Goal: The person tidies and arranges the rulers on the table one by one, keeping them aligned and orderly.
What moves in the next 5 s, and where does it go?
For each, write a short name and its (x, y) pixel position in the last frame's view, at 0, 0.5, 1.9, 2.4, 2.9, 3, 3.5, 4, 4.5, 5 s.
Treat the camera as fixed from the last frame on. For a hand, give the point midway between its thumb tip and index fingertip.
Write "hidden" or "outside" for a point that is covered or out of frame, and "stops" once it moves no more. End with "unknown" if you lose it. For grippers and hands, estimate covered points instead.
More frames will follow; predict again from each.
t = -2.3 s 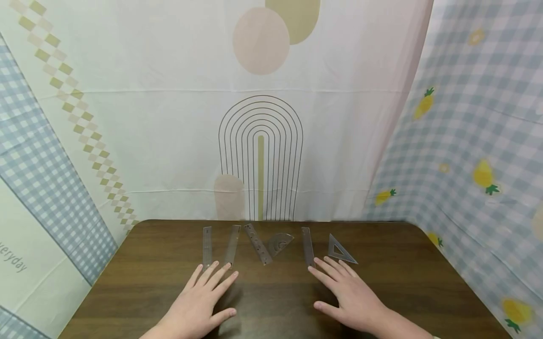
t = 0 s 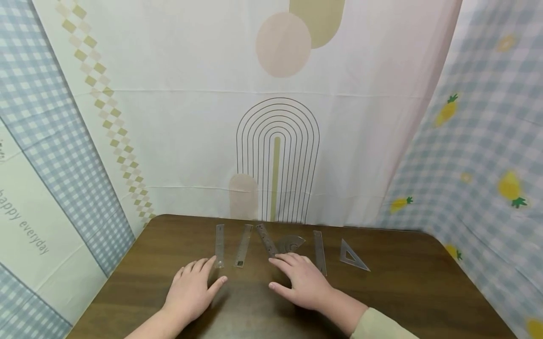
right hand: (271, 271) (262, 264) (242, 244) (236, 236) (229, 236) (227, 236) (222, 231) stops

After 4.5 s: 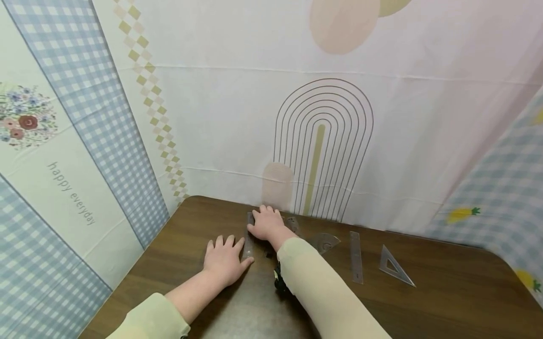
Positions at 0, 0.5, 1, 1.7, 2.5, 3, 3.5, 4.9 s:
clear plastic straight ruler: (249, 236) (250, 236) (255, 236) (256, 233) (257, 234) (262, 237) (272, 241) (272, 282)
left hand: (250, 249) (251, 248) (253, 248) (253, 247) (255, 247) (262, 251) unknown
right hand: (252, 217) (254, 219) (262, 218) (267, 213) (268, 211) (272, 213) (283, 215) (282, 250)

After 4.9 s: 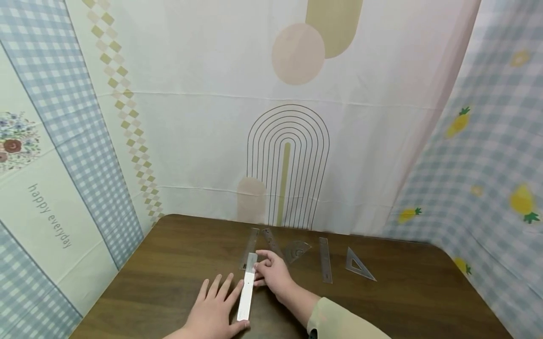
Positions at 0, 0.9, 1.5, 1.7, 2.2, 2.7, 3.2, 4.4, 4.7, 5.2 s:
clear plastic straight ruler: (248, 287) (242, 302) (239, 304) stops
left hand: (250, 301) (244, 318) unknown
right hand: (257, 257) (249, 274) (247, 279) (247, 280) (246, 280) (246, 280) (247, 277) (257, 259) (261, 253) (261, 245)

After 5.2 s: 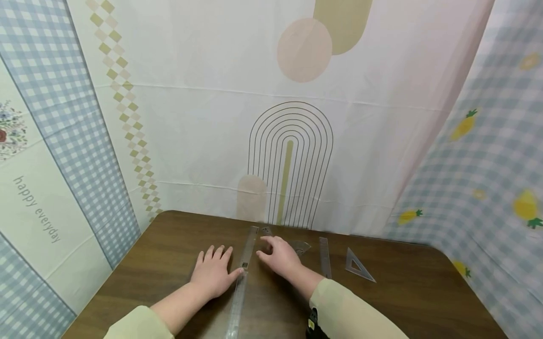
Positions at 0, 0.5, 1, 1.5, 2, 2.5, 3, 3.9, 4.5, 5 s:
right hand: (260, 244) (258, 235) (258, 231) (256, 231) (256, 231) (257, 231) (258, 226) (259, 223) (262, 220) (267, 221)

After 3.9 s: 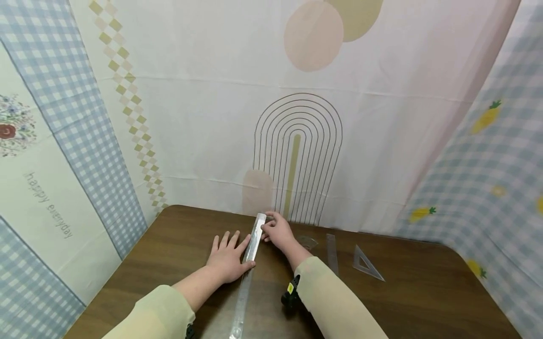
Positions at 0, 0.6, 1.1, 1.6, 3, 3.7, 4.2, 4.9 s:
clear yellowish straight ruler with dark square label: (255, 238) (258, 237) (261, 239) (268, 253) (264, 303) stops
right hand: (265, 218) (268, 215) (273, 216) (280, 230) (273, 272) (269, 276) (268, 279) (268, 282)

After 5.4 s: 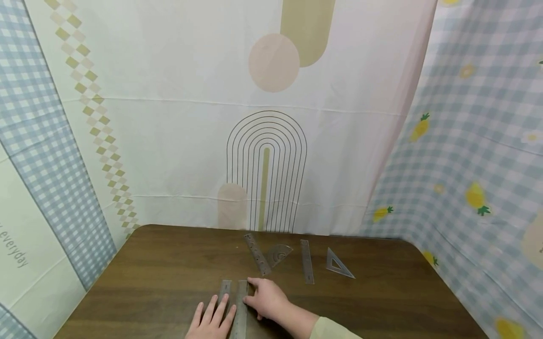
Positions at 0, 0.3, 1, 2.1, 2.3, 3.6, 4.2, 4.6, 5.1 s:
left hand: (241, 326) (241, 327) (242, 324) (255, 296) (257, 289) (259, 265) (263, 262) unknown
right hand: (247, 289) (247, 289) (248, 287) (261, 267) (264, 261) (266, 253) (261, 243) (257, 238) (251, 235)

